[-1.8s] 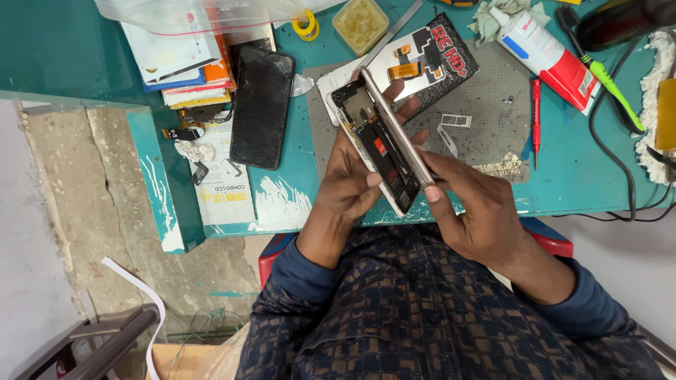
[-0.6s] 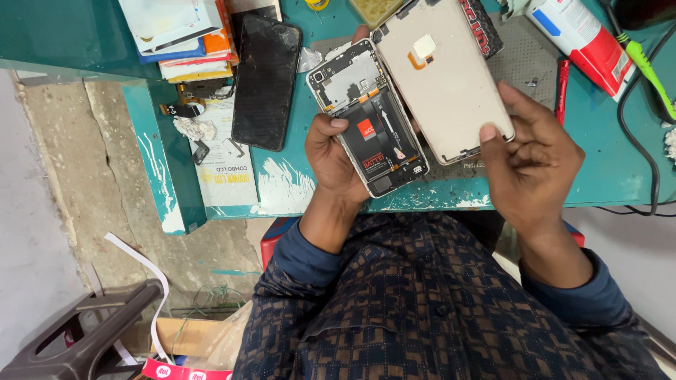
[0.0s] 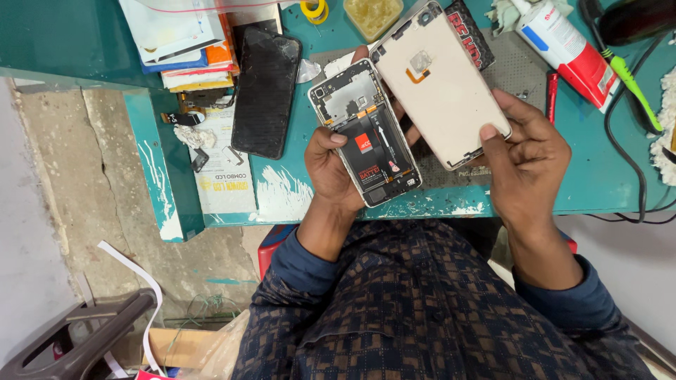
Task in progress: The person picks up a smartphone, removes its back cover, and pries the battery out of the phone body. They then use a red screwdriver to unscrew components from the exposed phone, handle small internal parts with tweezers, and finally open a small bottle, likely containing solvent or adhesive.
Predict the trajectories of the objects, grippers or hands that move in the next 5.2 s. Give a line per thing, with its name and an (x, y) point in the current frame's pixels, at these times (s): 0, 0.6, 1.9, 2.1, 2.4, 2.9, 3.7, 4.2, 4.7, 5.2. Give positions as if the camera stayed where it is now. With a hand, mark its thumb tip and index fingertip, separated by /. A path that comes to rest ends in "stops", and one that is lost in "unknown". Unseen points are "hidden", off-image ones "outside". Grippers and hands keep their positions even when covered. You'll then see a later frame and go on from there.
opened smartphone body with battery: (364, 133) (366, 136) (373, 159) (374, 166) (357, 165) (302, 184) (283, 183) (296, 185) (326, 187) (327, 184)
rose-gold phone back cover: (440, 84) (446, 87) (509, 79) (517, 76) (569, 45) (404, 122) (381, 140) (383, 141) (385, 137) (369, 103)
small SIM card tray: (466, 114) (466, 114) (466, 114) (466, 114) (466, 114) (466, 114) (466, 115) (389, 150) (389, 150) (374, 116)
replacement LCD with orange flex cable: (338, 65) (338, 65) (338, 65) (338, 65) (338, 65) (338, 65) (338, 65) (338, 65) (384, 65) (370, 28)
black HD+ screen packet: (471, 40) (471, 40) (471, 40) (471, 40) (471, 40) (471, 40) (471, 40) (471, 40) (415, 90) (393, 60)
metal tweezers: (393, 31) (393, 31) (393, 31) (393, 31) (393, 31) (393, 31) (393, 31) (393, 31) (385, 31) (353, 3)
left hand: (340, 142)/(364, 53) (340, 147)/(368, 55) (349, 163)/(398, 87) (347, 167)/(400, 101) (330, 169)/(377, 99) (283, 189)/(297, 122) (237, 178)/(258, 124) (250, 173)/(276, 124) (293, 168)/(322, 124) (296, 163)/(326, 120)
right hand: (485, 126)/(497, 94) (491, 129)/(505, 102) (579, 80)/(594, 52) (599, 74)/(610, 43) (659, 51)/(659, 13) (447, 109)/(440, 87) (471, 123)/(481, 116) (417, 155)/(424, 123) (442, 98)/(429, 74) (415, 71)/(410, 47)

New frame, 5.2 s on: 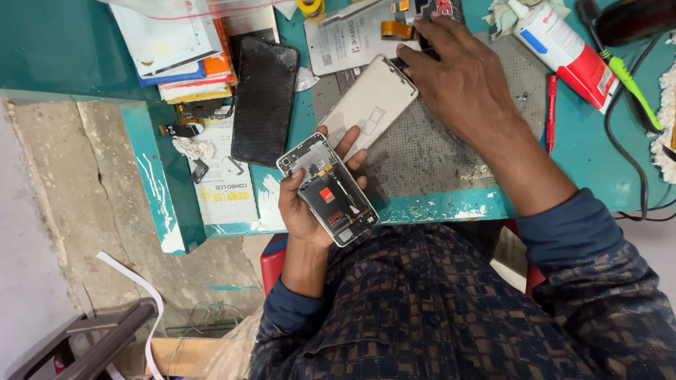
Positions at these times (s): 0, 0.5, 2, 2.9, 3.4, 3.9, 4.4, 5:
opened smartphone body with battery: (327, 190) (309, 189) (459, 158) (462, 153) (436, 149) (431, 144) (445, 144) (445, 144)
rose-gold phone back cover: (368, 108) (372, 127) (365, 129) (340, 124) (330, 127) stops
red precision screwdriver: (550, 114) (550, 114) (550, 114) (550, 114) (550, 114) (550, 114) (550, 114) (586, 125)
small SIM card tray: (373, 120) (377, 136) (363, 137) (340, 132) stops
black HD+ screen packet: (391, 65) (406, 63) stops
left hand: (297, 171)/(325, 126) (269, 174)/(298, 126) (380, 158)/(346, 86) (342, 153)/(307, 98) (392, 186)/(377, 134) (383, 182)/(367, 143) (391, 179)/(385, 153) (336, 162)/(314, 123)
right hand: (413, 74)/(407, 51) (413, 157)/(395, 141) (494, 194)/(482, 170) (482, 188)/(493, 133) (467, 181)/(462, 122) (468, 175)/(477, 128) (535, 137)/(553, 125) (553, 150)/(562, 134)

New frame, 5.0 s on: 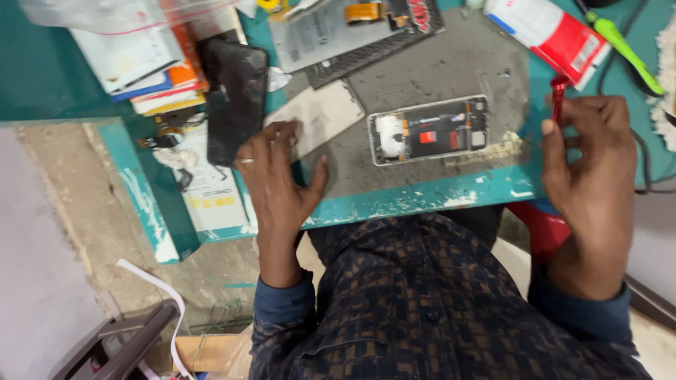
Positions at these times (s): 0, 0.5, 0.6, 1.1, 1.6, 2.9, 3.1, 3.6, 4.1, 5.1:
opened smartphone body with battery: (429, 131) (429, 131) (429, 131) (429, 131) (403, 128) (390, 117) stops
rose-gold phone back cover: (315, 120) (318, 120) (319, 121) (305, 151) (289, 148) stops
red precision screwdriver: (558, 103) (478, 120) (480, 120) (499, 139) (448, 156) (490, 138) (472, 138) (469, 139) (465, 132) (467, 143)
small SIM card tray: (317, 125) (317, 124) (319, 126) (310, 156) (295, 148) stops
left hand: (323, 157)/(296, 120) (320, 156)/(275, 97) (326, 156)/(274, 97) (333, 175)/(277, 164) (322, 164)/(253, 151) (414, 150)/(402, 108) (414, 148)/(388, 100) (417, 138)/(380, 90) (421, 137)/(383, 95) (407, 147)/(394, 130)
right hand: (547, 125)/(555, 108) (486, 139)/(488, 120) (487, 138)/(487, 119) (503, 158)/(512, 139) (461, 174)/(463, 156) (471, 146)/(532, 133) (460, 143)/(493, 133) (463, 136)/(483, 133) (465, 133)/(476, 125) (463, 143)/(485, 137)

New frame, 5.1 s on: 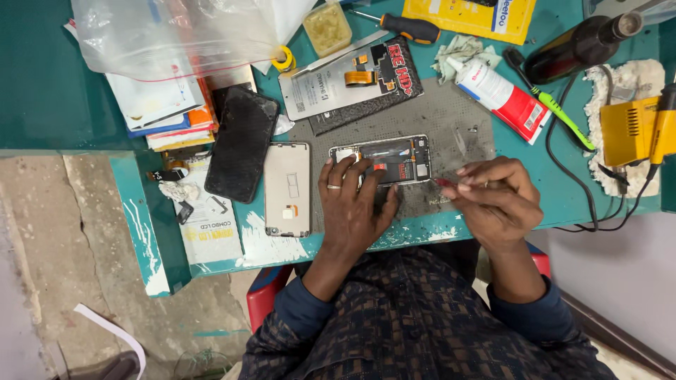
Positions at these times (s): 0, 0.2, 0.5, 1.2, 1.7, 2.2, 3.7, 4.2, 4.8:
red precision screwdriver: (448, 184) (447, 175) (446, 174) (450, 176) (453, 165) (479, 165) (470, 164) stops
left hand: (393, 189)/(381, 173) (393, 189)/(380, 174) (393, 188)/(381, 175) (394, 189)/(381, 175) (413, 188)/(418, 172) (419, 187)/(423, 173) (337, 185)/(318, 164) (388, 186)/(351, 151) (389, 186)/(352, 151)
right hand: (443, 186)/(461, 181) (449, 181)/(457, 175) (444, 179)/(452, 168) (443, 176)/(458, 164) (455, 169)/(482, 154) (486, 168)/(542, 155) (466, 166)/(495, 148) (458, 168)/(505, 159) (455, 166)/(494, 152)

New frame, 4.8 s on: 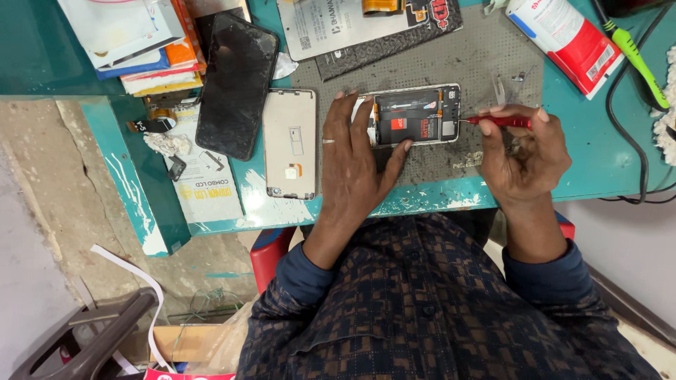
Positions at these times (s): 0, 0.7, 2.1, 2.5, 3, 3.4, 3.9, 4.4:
red precision screwdriver: (501, 121) (490, 125) (493, 111) (480, 120) (517, 108) (522, 106) (523, 104) (536, 106)
left hand: (406, 142)/(366, 99) (408, 141)/(366, 99) (409, 143)/(364, 100) (410, 141)/(368, 100) (439, 133)/(454, 106) (444, 126)/(449, 115) (445, 121)/(450, 108) (298, 134)/(297, 126)
right hand: (484, 121)/(539, 107) (478, 130)/(516, 116) (492, 115)/(521, 95) (497, 112)/(524, 95) (523, 116)/(612, 106) (532, 114)/(619, 110) (533, 111)/(613, 107) (547, 110)/(612, 99)

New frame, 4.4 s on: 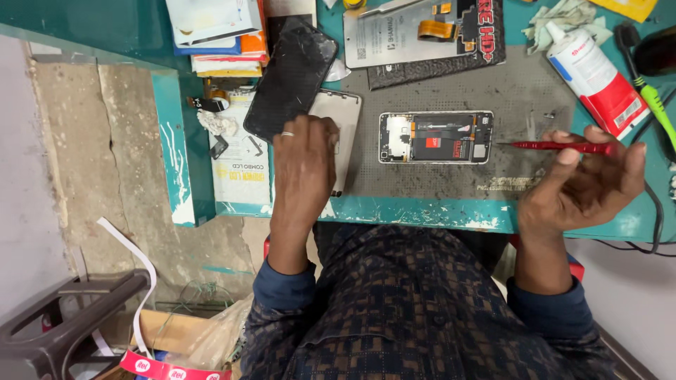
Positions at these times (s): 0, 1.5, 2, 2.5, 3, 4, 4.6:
red precision screwdriver: (560, 147) (546, 120) (523, 122) (516, 123) (515, 123) (485, 115) (486, 113)
left hand: (333, 137)/(333, 130) (426, 168)/(398, 127) stops
right hand: (570, 152)/(634, 150) (546, 120)/(587, 114) (520, 121)/(554, 112) (514, 122)/(548, 114) (513, 122)/(545, 115) (483, 114)/(500, 102) (488, 104)/(503, 102)

